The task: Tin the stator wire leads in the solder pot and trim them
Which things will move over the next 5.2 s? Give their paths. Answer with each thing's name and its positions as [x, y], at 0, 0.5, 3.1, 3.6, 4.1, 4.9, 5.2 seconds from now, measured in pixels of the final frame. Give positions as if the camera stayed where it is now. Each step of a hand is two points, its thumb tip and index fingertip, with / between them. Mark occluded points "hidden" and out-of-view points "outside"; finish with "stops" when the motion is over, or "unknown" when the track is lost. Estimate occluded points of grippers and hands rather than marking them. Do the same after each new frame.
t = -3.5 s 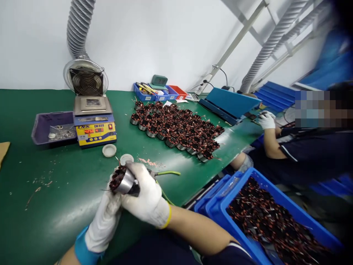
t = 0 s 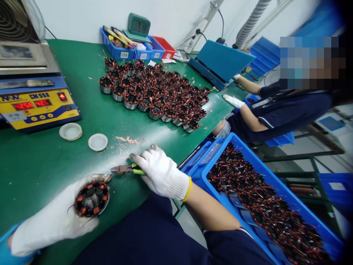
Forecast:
copper-wound stator: [92, 199] hidden [245, 205] hidden hidden hidden hidden
copper-wound stator: [131, 102] [131, 102] hidden hidden [126, 98] [95, 163] [76, 166]
green-handled cutting pliers: [130, 170] [135, 175] [150, 153] stops
right hand: [141, 175]/[131, 156] [142, 181]/[141, 172] [242, 209]/[233, 203] [238, 218]/[240, 199] [130, 103]/[123, 86] [98, 183]/[100, 157] [116, 192]/[113, 187]

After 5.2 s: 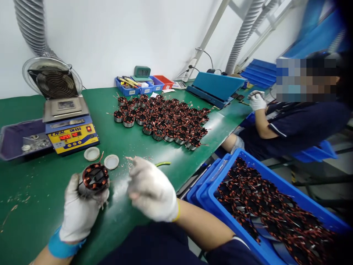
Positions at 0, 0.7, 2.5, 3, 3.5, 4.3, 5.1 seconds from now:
copper-wound stator: [95, 180] [94, 191] [72, 242] [83, 222] [87, 207] [91, 193] [64, 214]
left hand: [81, 169]/[95, 170] [86, 174]/[102, 171] unknown
right hand: [126, 195]/[124, 193] [143, 150]/[137, 157] [64, 214]/[80, 206] [79, 201]/[90, 199] [77, 193]/[87, 197] [93, 188]/[98, 185] [79, 193]/[82, 196]

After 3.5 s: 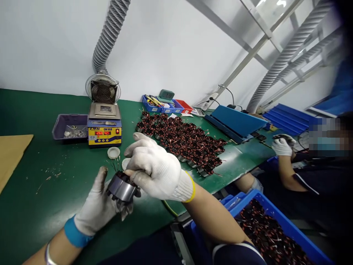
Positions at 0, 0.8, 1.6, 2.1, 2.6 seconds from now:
copper-wound stator: [122, 187] [118, 180] [111, 184] [116, 193] [120, 191]
left hand: [113, 169]/[128, 178] [128, 173]/[116, 166] unknown
right hand: [125, 172]/[129, 178] [123, 176]/[126, 176] [123, 173]/[123, 177] [124, 182]/[126, 184] [122, 176]/[125, 181]

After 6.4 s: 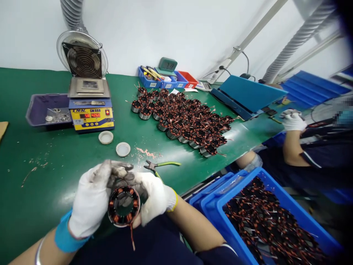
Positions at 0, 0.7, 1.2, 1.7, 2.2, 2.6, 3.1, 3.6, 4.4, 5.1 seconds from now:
copper-wound stator: [124, 205] [132, 202] [137, 194] [137, 199] [135, 197] [137, 192] [140, 187] [141, 182] [135, 143] [133, 132]
left hand: [114, 158]/[123, 167] [113, 159]/[118, 162] [125, 168]/[118, 178] [127, 167]/[120, 168] [131, 183]/[127, 171] [117, 181]/[110, 182] [124, 176]/[117, 181] [122, 176]/[110, 185] [122, 177]/[122, 175] [123, 177]/[123, 175]
right hand: [137, 242]/[116, 190] [146, 230]/[119, 189] [150, 221]/[126, 181] [150, 230]/[127, 177] [147, 229]/[125, 163] [149, 214]/[132, 175] [153, 195]/[133, 175] [152, 193]/[135, 169] [128, 136]/[131, 139] [126, 138]/[130, 124]

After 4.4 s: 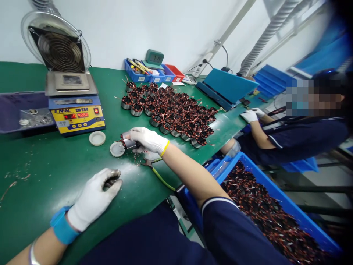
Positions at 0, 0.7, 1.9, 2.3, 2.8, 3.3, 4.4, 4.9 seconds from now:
copper-wound stator: [130, 142] [127, 131] [69, 60] [67, 46] [65, 50] [62, 54] [121, 185] [285, 241]
right hand: [123, 136]/[125, 138] [120, 138]/[123, 123] [68, 76]/[68, 59] [58, 53]/[69, 45] unknown

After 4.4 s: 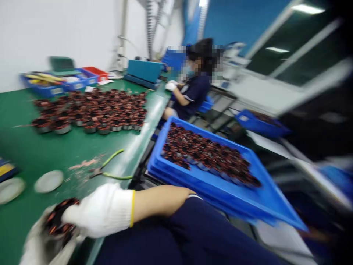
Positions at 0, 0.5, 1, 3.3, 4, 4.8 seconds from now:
copper-wound stator: [62, 219] [196, 161] hidden [70, 234] [75, 230] [76, 231]
green-handled cutting pliers: [104, 171] [104, 171] [104, 171] [103, 193] [100, 196] [100, 199]
right hand: [84, 200]/[74, 185] [196, 174]/[194, 167] [113, 201]/[100, 176] [112, 192]/[99, 183] [107, 196]/[100, 181] [107, 199]/[102, 189]

